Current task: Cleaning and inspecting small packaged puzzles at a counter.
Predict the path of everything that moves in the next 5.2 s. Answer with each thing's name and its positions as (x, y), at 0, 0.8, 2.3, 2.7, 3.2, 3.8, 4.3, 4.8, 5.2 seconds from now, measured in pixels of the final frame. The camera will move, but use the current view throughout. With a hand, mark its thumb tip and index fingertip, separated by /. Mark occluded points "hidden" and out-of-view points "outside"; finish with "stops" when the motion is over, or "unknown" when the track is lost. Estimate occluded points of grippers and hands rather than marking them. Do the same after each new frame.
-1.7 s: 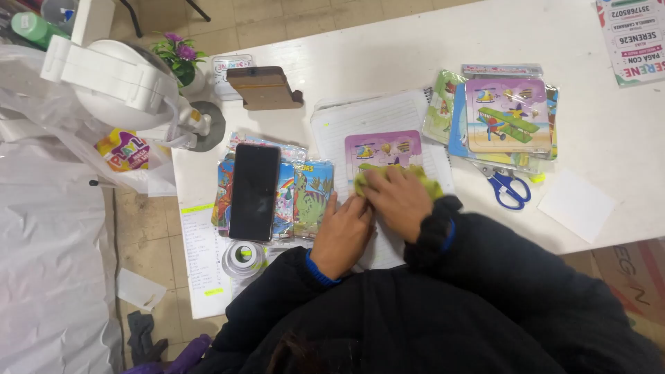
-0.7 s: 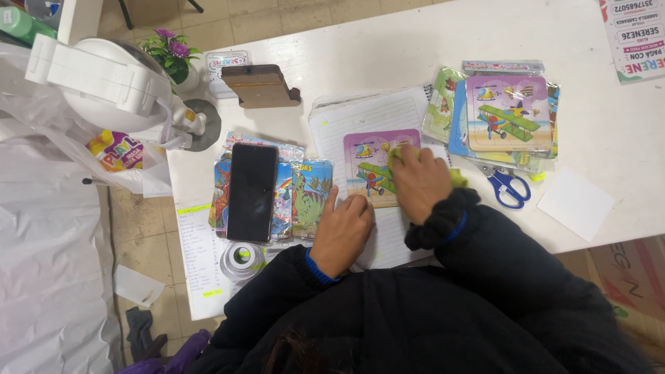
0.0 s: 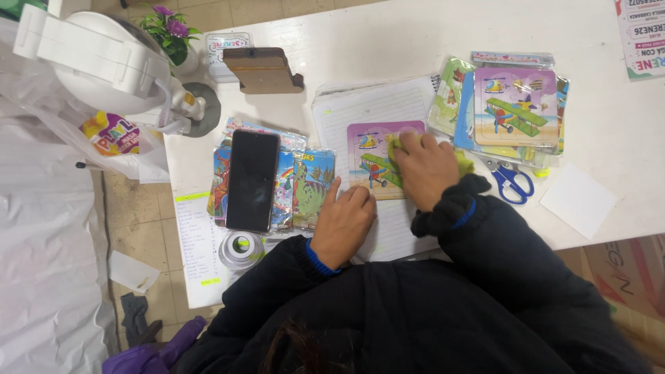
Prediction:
green cleaning cloth: (428, 154) (423, 142) (486, 168) (486, 168) (486, 168) (486, 168) (521, 188) (593, 220) (562, 169)
purple biplane puzzle: (382, 160) (381, 159) (389, 167) (425, 174) (571, 157) (604, 159) outside stops
purple biplane puzzle in plastic bag: (515, 105) (515, 105) (515, 105) (515, 105) (515, 105) (515, 105) (515, 105) (515, 105) (543, 120)
left hand: (373, 217)/(371, 200) (374, 215)/(367, 202) (353, 195)/(345, 167) (380, 216)/(367, 184) (483, 248)/(469, 205) (561, 267)/(556, 238) (506, 212)/(506, 188) (585, 235)/(593, 220) (513, 136)/(489, 113)
right hand: (406, 166)/(399, 154) (401, 158)/(391, 141) (432, 215)/(445, 182) (457, 210)/(454, 186) (585, 191)/(579, 164) (599, 180)/(608, 161) (581, 202)/(583, 181) (569, 234)/(566, 196) (570, 150)/(573, 127)

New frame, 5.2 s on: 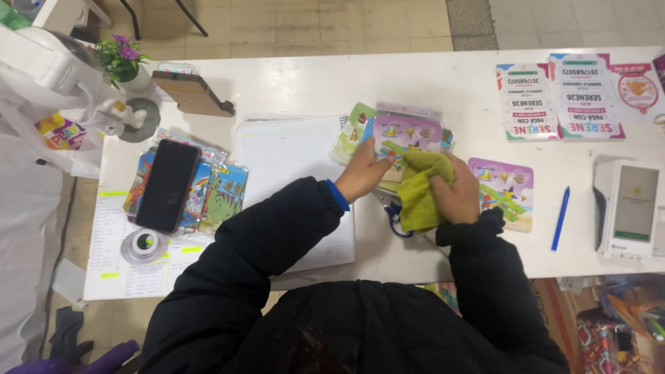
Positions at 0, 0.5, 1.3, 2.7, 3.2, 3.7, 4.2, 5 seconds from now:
green cleaning cloth: (421, 189) (411, 187) (406, 183) (503, 238) (478, 303) (519, 254) (574, 246) (455, 234)
purple biplane puzzle in plastic bag: (407, 143) (397, 142) (404, 157) (427, 204) (435, 208) (516, 186) (507, 187) (507, 187)
blue airplane puzzle: (368, 131) (368, 131) (368, 131) (368, 131) (368, 131) (368, 131) (368, 131) (409, 152)
left hand: (391, 159)/(375, 137) (369, 157)/(369, 149) (361, 187)/(367, 165) (377, 224)/(378, 201) (387, 221)/(384, 209) (465, 222)/(463, 186) (436, 211)/(440, 190) (386, 186)/(337, 132)
right hand: (435, 174)/(438, 153) (425, 180)/(424, 159) (397, 214)/(387, 187) (508, 220)/(506, 192) (500, 235)/(449, 233) (521, 215)/(528, 198) (579, 209)/(585, 200) (439, 209)/(434, 188)

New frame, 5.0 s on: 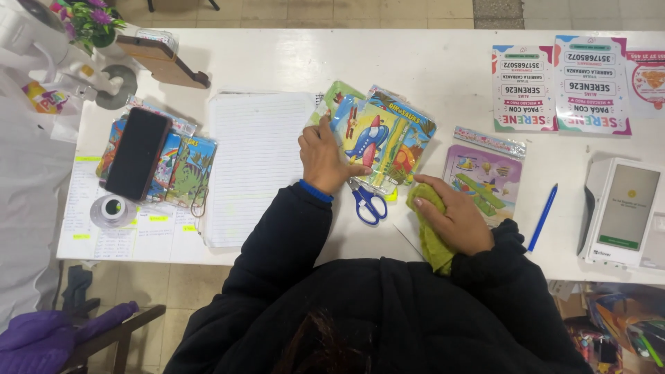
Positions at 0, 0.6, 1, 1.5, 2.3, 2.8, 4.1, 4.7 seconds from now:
green cleaning cloth: (431, 229) (374, 202) (383, 199) (409, 173) (392, 205) (394, 191) (431, 179) (561, 208)
blue airplane puzzle: (366, 137) (397, 193) (405, 172) (395, 198) (425, 127) (426, 140) (426, 139) (497, 171)
left hand: (371, 175)/(322, 115) (361, 165)/(370, 142) (361, 160)/(372, 141) (376, 170)/(389, 161) (390, 189)/(398, 159) (370, 168)/(384, 182) (384, 169)/(393, 159) (461, 174)/(443, 178)
right hand: (418, 202)/(417, 179) (379, 217)/(373, 196) (382, 220)/(372, 205) (409, 189)/(409, 159) (387, 215)/(384, 199) (382, 221)/(383, 187) (422, 198)/(422, 172) (562, 199)/(596, 180)

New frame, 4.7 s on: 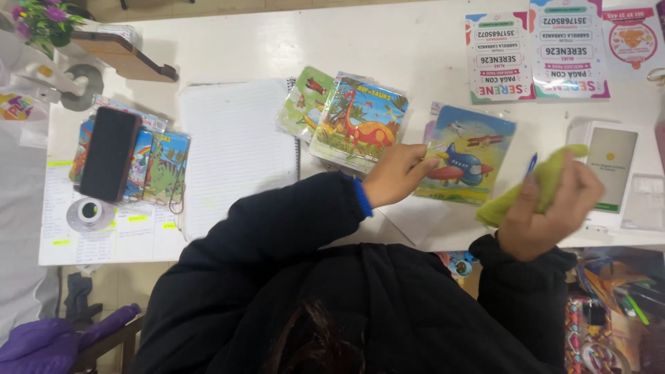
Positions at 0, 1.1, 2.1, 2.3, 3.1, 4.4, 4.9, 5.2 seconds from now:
green cleaning cloth: (532, 187) (396, 201) (409, 121) (368, 147) (470, 153) (450, 212) (396, 236) (409, 220)
orange dinosaur puzzle in plastic bag: (361, 123) (360, 127) (370, 134) (401, 129) (423, 163) (402, 217) (380, 201) (405, 210)
left hand: (436, 159)/(419, 165) (328, 142)/(317, 118) (326, 147)/(336, 125) (344, 161)/(355, 137) (376, 187)/(386, 147) (359, 234)/(410, 198) (321, 196)/(390, 180) (363, 206)/(412, 195)
right hand: (532, 177)/(564, 156) (390, 175)/(384, 162) (412, 150)/(401, 115) (378, 173)/(366, 139) (451, 181)/(468, 147) (436, 225)/(450, 195) (392, 256)/(389, 231) (392, 242)/(407, 207)

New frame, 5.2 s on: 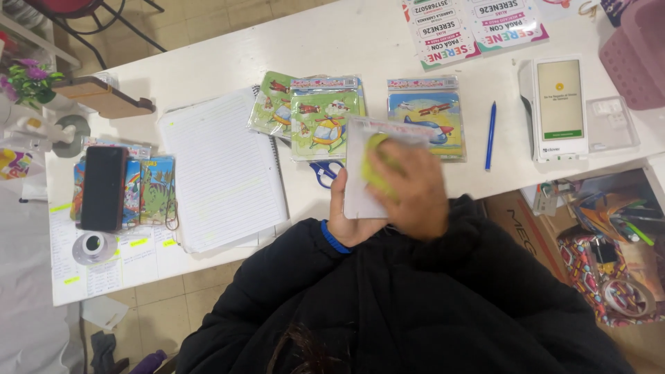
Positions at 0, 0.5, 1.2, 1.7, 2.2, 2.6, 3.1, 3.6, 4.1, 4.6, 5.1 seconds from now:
green cleaning cloth: (378, 166) (397, 214) (423, 142) (440, 187) (451, 167) (373, 162) (391, 152) (424, 144) (398, 126) (449, 131) (470, 156)
orange dinosaur puzzle in plastic bag: (379, 168) (358, 149) (386, 155) (388, 146) (378, 156) (387, 147) (359, 156) (369, 145) (354, 143) (378, 134) (415, 115)
left hand: (339, 170)/(383, 153) (359, 166)/(353, 132) (368, 168)/(361, 135) (368, 161)/(363, 139) (341, 137)/(359, 122) (360, 142)/(380, 135) (341, 137)/(361, 130) (356, 158)/(362, 149) (341, 150)/(348, 132) (360, 141)/(364, 124) (394, 120)/(378, 91)
right hand: (369, 191)/(373, 154) (380, 198)/(388, 174) (406, 156)/(414, 124) (428, 169)/(431, 136) (437, 162)/(440, 128) (376, 188)/(362, 163) (388, 177)/(384, 155) (416, 140)/(426, 120) (399, 147)/(389, 120) (438, 135)/(445, 110) (456, 150)/(467, 126)

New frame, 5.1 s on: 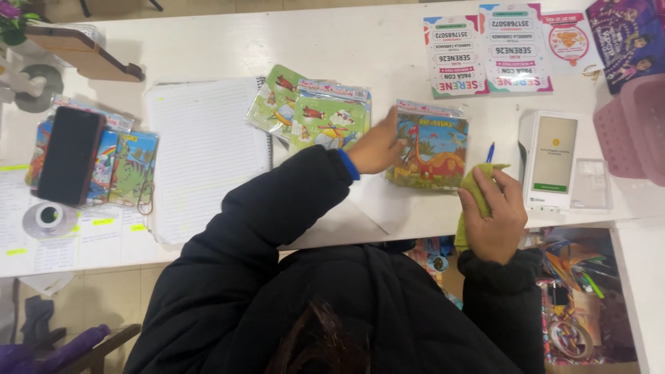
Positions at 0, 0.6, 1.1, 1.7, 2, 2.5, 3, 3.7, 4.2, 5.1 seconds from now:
green cleaning cloth: (474, 199) (418, 184) (382, 170) (373, 113) (349, 138) (340, 141) (364, 120) (351, 176) (375, 127) (336, 143)
green helicopter puzzle in plastic bag: (329, 117) (327, 132) (333, 130) (345, 141) (331, 135) (345, 134) (353, 144) (330, 162) (331, 160) (319, 149)
left hand: (403, 141)/(393, 108) (334, 165)/(294, 109) (316, 142)/(306, 129) (331, 152)/(338, 131) (302, 135)/(314, 117) (309, 133)/(321, 114) (326, 147)/(334, 123) (330, 170)/(349, 134) (300, 159)/(341, 145) (284, 160)/(342, 143)
right hand: (461, 190)/(478, 169) (409, 182)/(414, 159) (373, 171)/(378, 144) (362, 151)/(360, 117) (354, 176)/(339, 148) (349, 175)/(327, 159) (360, 164)/(340, 138) (352, 178)/(353, 142) (372, 162)/(361, 124) (305, 210)/(327, 131)

